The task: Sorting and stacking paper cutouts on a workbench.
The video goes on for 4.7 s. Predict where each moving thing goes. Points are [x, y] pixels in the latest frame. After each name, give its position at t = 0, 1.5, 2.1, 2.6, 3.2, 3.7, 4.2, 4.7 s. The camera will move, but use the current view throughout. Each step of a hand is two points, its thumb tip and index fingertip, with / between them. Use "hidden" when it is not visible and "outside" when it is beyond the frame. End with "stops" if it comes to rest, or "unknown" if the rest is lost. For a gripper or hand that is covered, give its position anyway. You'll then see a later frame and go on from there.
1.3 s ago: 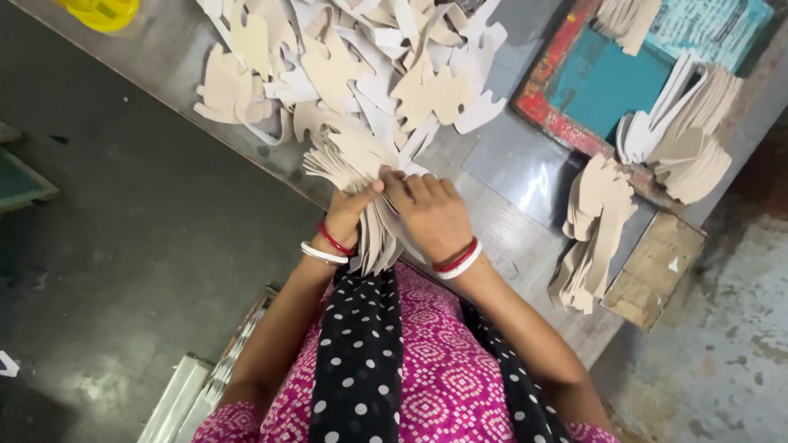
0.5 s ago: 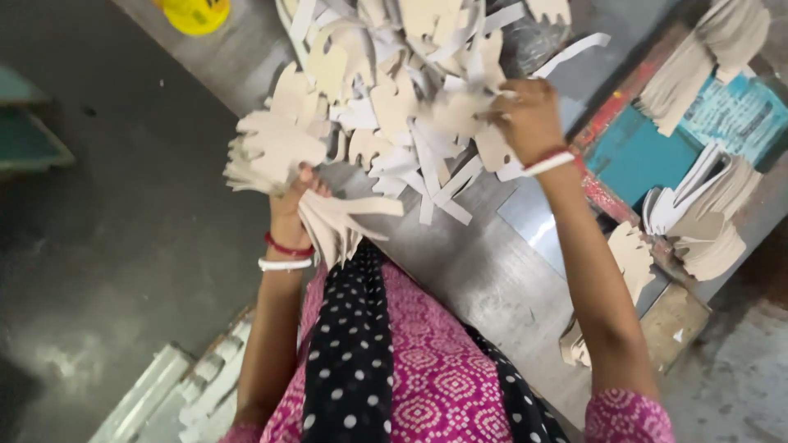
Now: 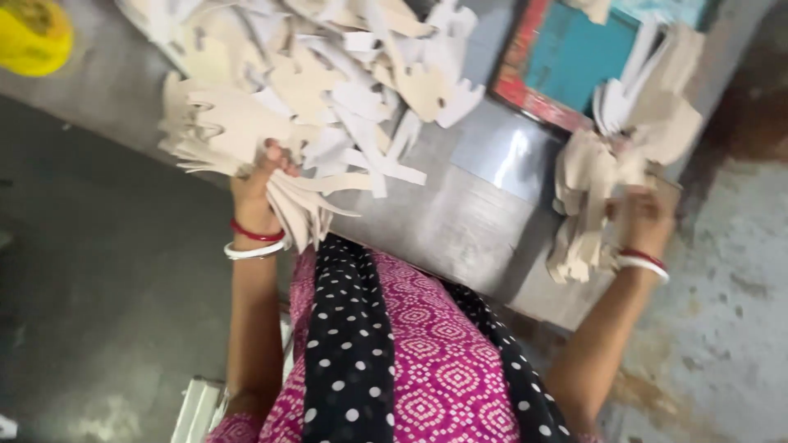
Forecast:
fanned bundle of beige cutouts: [252, 154] [299, 158] [305, 155] [308, 147] [309, 153] [344, 159] [306, 151] [277, 155]
beige paper cutout: [630, 162] [492, 133] [492, 136] [510, 211] [605, 169] stops
white paper cutout: hidden hidden hidden [497, 144] [497, 144] [455, 153] [311, 122] hidden
left hand: [276, 153]/[274, 146] [331, 169]/[327, 157] [336, 166]/[329, 153] [334, 163]/[329, 154] [334, 167]/[327, 157] [372, 175]/[376, 166] [320, 151]/[333, 146] [301, 170]/[303, 158]
right hand: [640, 190]/[630, 192] [504, 140]/[526, 144] [501, 158]/[512, 162] [516, 204]/[518, 193] [582, 180]/[591, 181] [444, 147]/[453, 140] [353, 209]/[339, 177] [407, 105]/[420, 113]

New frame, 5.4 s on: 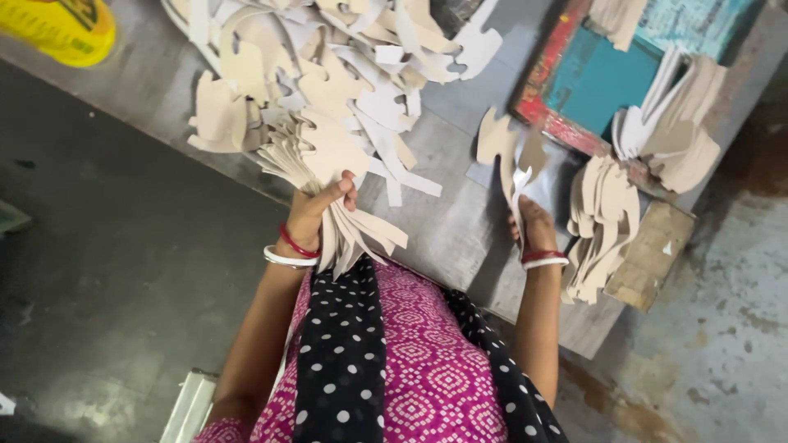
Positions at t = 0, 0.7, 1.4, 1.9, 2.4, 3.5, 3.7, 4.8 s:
fanned bundle of beige cutouts: [323, 166] [353, 163] [344, 168] [344, 171] [434, 144] [624, 174] [638, 170] [257, 220]
white and beige paper cutout: [529, 153] [555, 166] [505, 150] [503, 155] [646, 191] [609, 233] [620, 231] hidden
white and beige paper cutout: [495, 135] [507, 149] [496, 143] [495, 148] [646, 186] hidden hidden hidden
white paper cutout: [478, 49] [478, 49] [478, 49] [478, 49] [478, 49] [478, 49] [478, 49] [411, 65]
left hand: [346, 184]/[348, 177] [374, 183]/[374, 175] [367, 187]/[366, 177] [366, 189]/[365, 177] [461, 190]/[460, 176] [608, 205]/[608, 187] [626, 200]/[625, 178] [280, 234]/[287, 223]
right hand: [524, 196]/[514, 203] [547, 184]/[577, 191] [515, 158]/[513, 169] [510, 173]/[528, 171] [661, 217]/[658, 219] [607, 265]/[614, 279] [597, 287]/[599, 293] [454, 47]/[465, 37]

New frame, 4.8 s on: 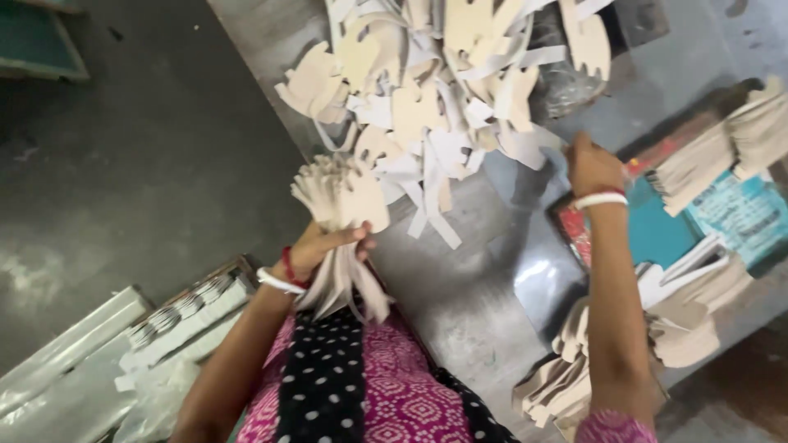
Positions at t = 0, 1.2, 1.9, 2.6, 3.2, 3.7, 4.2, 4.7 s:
fanned bundle of beige cutouts: [345, 212] [296, 171] [360, 184] [417, 217] [397, 216] [266, 146] [290, 178] [359, 190]
white and beige paper cutout: hidden [395, 202] [441, 248] [617, 351] [624, 337] stops
cream paper cutout: hidden hidden hidden hidden hidden hidden [459, 162] [409, 165]
left hand: [359, 234]/[365, 226] [324, 189]/[322, 176] [373, 203]/[380, 202] [422, 233]/[427, 235] [406, 228]/[419, 218] [278, 157]/[285, 148] [312, 197]/[313, 183] [377, 217]/[385, 200]
right hand: [567, 150]/[580, 146] [433, 197]/[442, 184] [455, 272]/[475, 259] [599, 386]/[608, 377] [418, 265]/[419, 232] [422, 258]/[417, 248] [470, 194]/[476, 186] [432, 198]/[438, 181]

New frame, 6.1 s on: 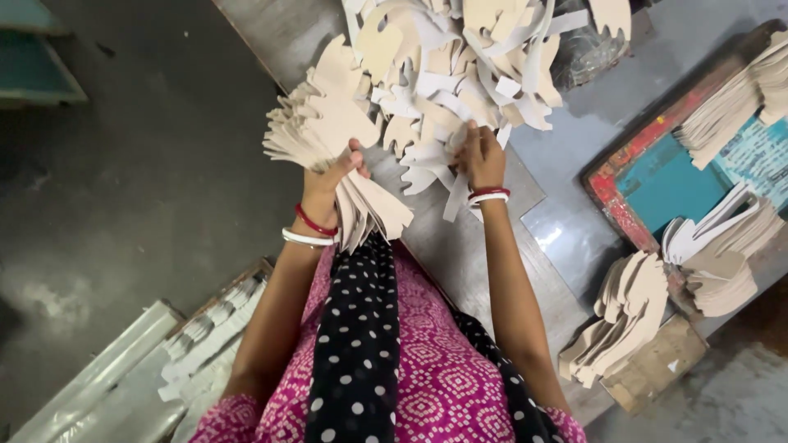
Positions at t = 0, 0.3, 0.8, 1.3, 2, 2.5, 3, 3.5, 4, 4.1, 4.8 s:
fanned bundle of beige cutouts: [330, 141] [347, 150] [328, 145] [361, 159] [466, 151] [566, 132] [565, 172] [563, 170] [562, 170] [567, 171] [635, 173]
beige paper cutout with bent tail: hidden [432, 128] [552, 214] [552, 214] [550, 206] [556, 208] hidden hidden hidden hidden hidden
beige paper cutout: hidden hidden [474, 129] [493, 135] [579, 210] [591, 209] [563, 207] [579, 212] [579, 213] [584, 215] [672, 279]
left hand: [356, 157]/[351, 143] [375, 163]/[373, 152] [353, 159]/[352, 151] [385, 175]/[381, 160] [492, 188]/[491, 168] [575, 190]/[570, 160] [545, 198]/[546, 183] [541, 191]/[544, 181] [544, 193]/[545, 179] [549, 195]/[548, 179] [646, 209]/[644, 195]
right hand: [471, 124]/[466, 140] [451, 103]/[449, 108] [571, 243]/[590, 225] [446, 148]/[469, 151] [574, 240]/[579, 215] [568, 231]/[569, 211] [558, 231]/[556, 203] [556, 253]/[574, 240] [569, 231]/[575, 226] [575, 228]/[577, 221] [630, 325]/[632, 318]

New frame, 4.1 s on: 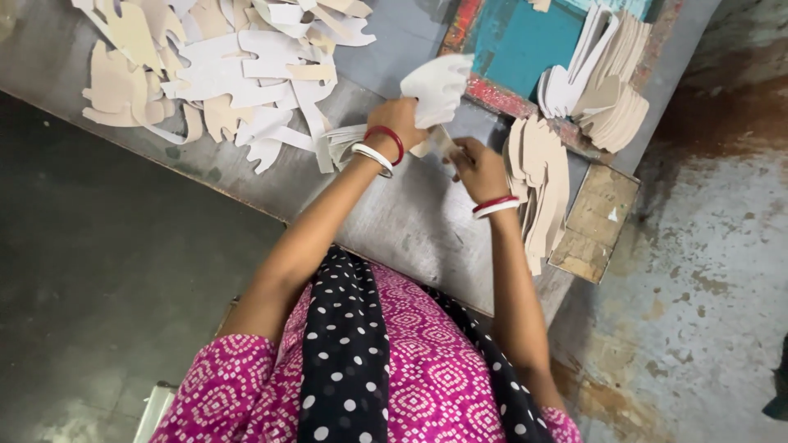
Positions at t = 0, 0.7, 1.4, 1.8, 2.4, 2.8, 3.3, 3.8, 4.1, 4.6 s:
fanned bundle of beige cutouts: [427, 98] [460, 77] [115, 190] [178, 204] [179, 183] [230, 173] [174, 168] [178, 166] [233, 161] [239, 162]
beige paper cutout: [437, 140] [550, 159] [506, 171] stops
white and beige paper cutout: hidden hidden [274, 74] [322, 129] [421, 148] [331, 157] [170, 143] hidden hidden hidden
white and beige paper cutout: hidden hidden hidden hidden [363, 153] [363, 153] [363, 153] [373, 152] [303, 120] [248, 139]
left hand: [423, 130]/[416, 115] [485, 107]/[481, 93] [147, 196]/[152, 185] [214, 212]/[206, 198] [222, 191]/[214, 177] [264, 188]/[266, 172] [202, 163]/[209, 156] [224, 175]/[207, 154] [276, 178]/[268, 154] [275, 181]/[280, 157]
right hand: [457, 150]/[458, 142] [552, 213]/[553, 206] [295, 151]/[311, 121] [380, 190]/[382, 166] [441, 162]/[448, 145] [339, 176]/[332, 161] [296, 235]/[269, 215] [397, 147]/[409, 128] [332, 138]/[339, 129] [260, 209]/[249, 173]

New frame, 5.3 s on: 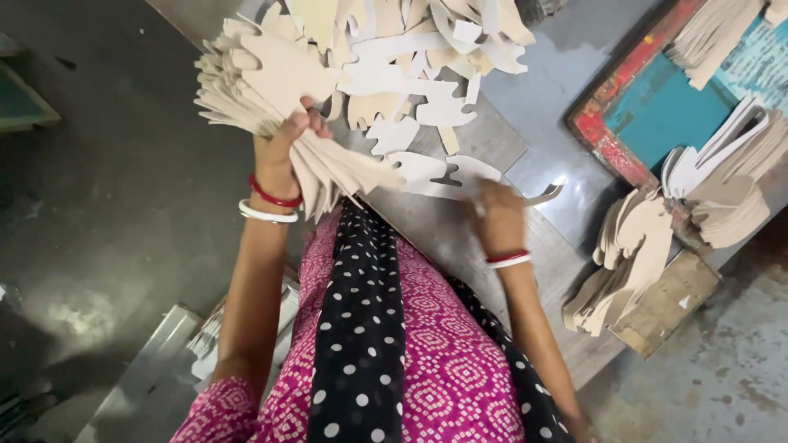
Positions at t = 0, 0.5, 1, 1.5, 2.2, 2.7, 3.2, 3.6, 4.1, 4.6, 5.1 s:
fanned bundle of beige cutouts: [281, 98] [311, 113] [280, 118] [275, 121] [284, 113] [302, 108] [443, 105] [737, 200] [708, 224] [713, 227] [717, 222]
white and beige paper cutout: [293, 71] [333, 86] [298, 93] [293, 99] [305, 91] [328, 87] hidden hidden hidden hidden hidden
white paper cutout with bent tail: [474, 176] [538, 140] [422, 164] [423, 168] [427, 171] [436, 177] [680, 240] [670, 267] [669, 271] [673, 267] [680, 267]
white paper cutout: [416, 171] [416, 171] [416, 171] [393, 158] [412, 163] [446, 169] [757, 246] hidden hidden hidden hidden
left hand: [301, 117]/[305, 101] [341, 135]/[334, 113] [312, 141]/[309, 124] [307, 143]/[301, 121] [317, 134]/[315, 118] [332, 132]/[329, 113] [461, 145]/[463, 121] [708, 246]/[696, 209] [671, 241]/[679, 228] stops
right hand: [466, 202]/[476, 183] [528, 176]/[533, 173] [438, 184]/[439, 177] [437, 200]/[438, 184] [453, 206]/[438, 191] [450, 214]/[444, 194] [687, 270]/[678, 263] [682, 257]/[672, 258] [670, 265]/[686, 266] [670, 279]/[685, 273] [675, 285]/[691, 263]

